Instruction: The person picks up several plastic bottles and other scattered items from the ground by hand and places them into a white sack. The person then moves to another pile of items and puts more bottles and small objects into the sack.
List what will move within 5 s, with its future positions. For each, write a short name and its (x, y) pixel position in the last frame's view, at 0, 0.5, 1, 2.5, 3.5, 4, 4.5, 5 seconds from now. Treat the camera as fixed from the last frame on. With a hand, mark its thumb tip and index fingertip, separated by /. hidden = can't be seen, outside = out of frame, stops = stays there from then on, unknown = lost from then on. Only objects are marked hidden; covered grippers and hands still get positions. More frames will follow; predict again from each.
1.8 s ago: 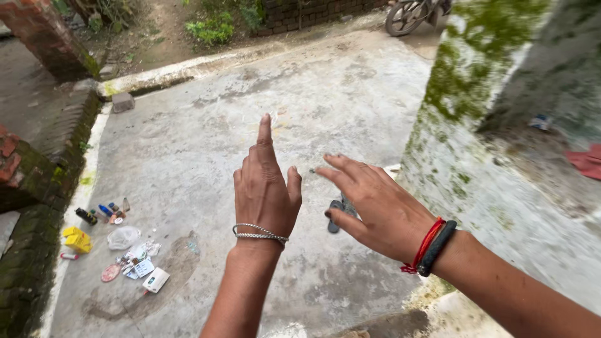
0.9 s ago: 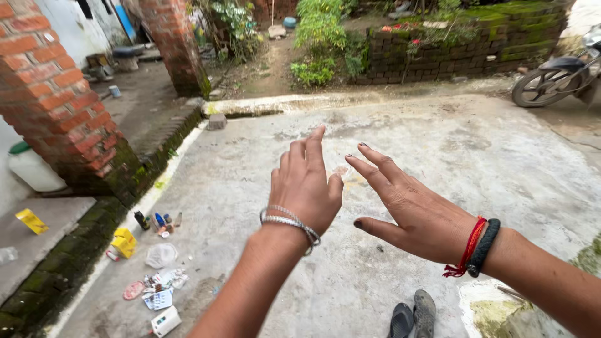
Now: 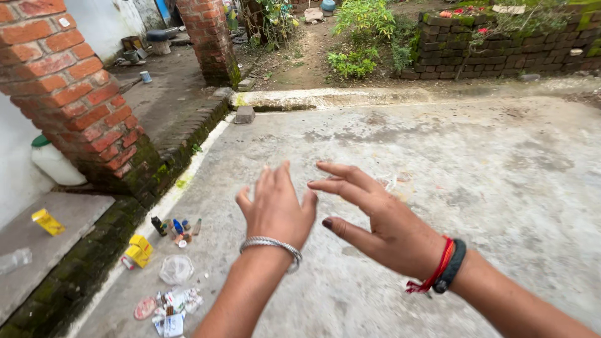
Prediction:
translucent white plastic bag: (176, 269) (176, 269) (176, 269) (176, 269) (176, 269) (176, 269) (170, 278) (159, 271)
left hand: (312, 193)/(281, 159) (283, 125)/(278, 108) (249, 110)/(249, 107) (130, 177)/(117, 177) (146, 308)/(128, 296) (158, 290)/(141, 286) (166, 284)/(148, 279) (135, 285)/(136, 288)
right hand: (325, 227)/(307, 187) (306, 148)/(292, 139) (265, 100)/(253, 96) (161, 171)/(150, 167) (169, 279)/(154, 284) (178, 270)/(171, 273) (182, 273)/(180, 271) (154, 260)/(147, 263)

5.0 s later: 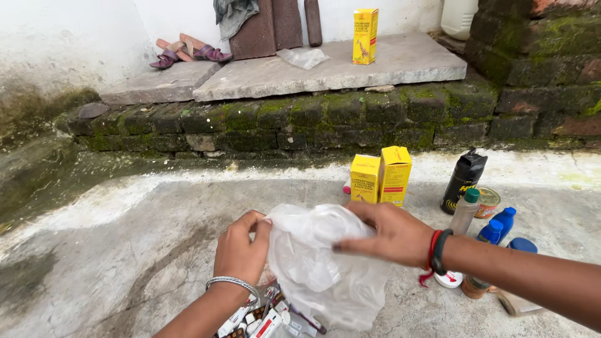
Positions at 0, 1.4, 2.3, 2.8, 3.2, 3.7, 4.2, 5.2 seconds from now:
translucent white plastic bag: (324, 263) (343, 269) (327, 261) (326, 257) (359, 280) (319, 266) (296, 280) (293, 293)
bunch of medicine strips and sachets: hidden hidden (258, 304) (326, 238) (319, 249) (309, 263) (299, 289) hidden
bunch of blister packs and tubes: (255, 322) (255, 322) (255, 322) (255, 322) (255, 322) (255, 322) (255, 322) (238, 324)
left hand: (266, 223)/(267, 228) (285, 269)/(281, 276) (237, 276)/(244, 270) (304, 249)/(297, 247) (332, 250)/(340, 256) (297, 278)/(289, 248) (245, 319)/(222, 281) (242, 328)/(238, 309)
right hand: (346, 231)/(341, 218) (388, 198)/(378, 186) (376, 238)/(355, 217) (363, 213)/(356, 203) (331, 262)/(311, 233) (350, 241)/(360, 211) (331, 263)/(342, 233) (317, 284)/(320, 250)

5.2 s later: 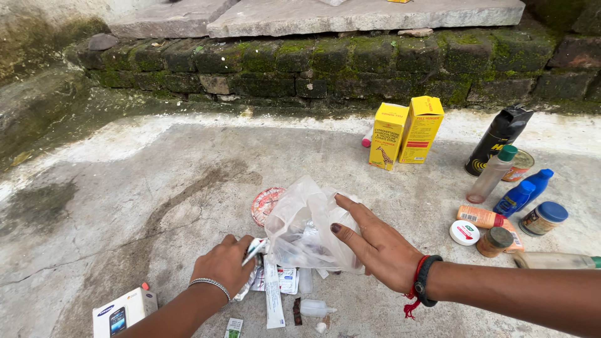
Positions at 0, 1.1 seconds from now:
translucent white plastic bag: (308, 230) (318, 207)
bunch of blister packs and tubes: (250, 257) (326, 217)
left hand: (253, 263)/(249, 246) (327, 229)/(307, 181)
right hand: (332, 225)/(336, 195) (343, 191)/(348, 154)

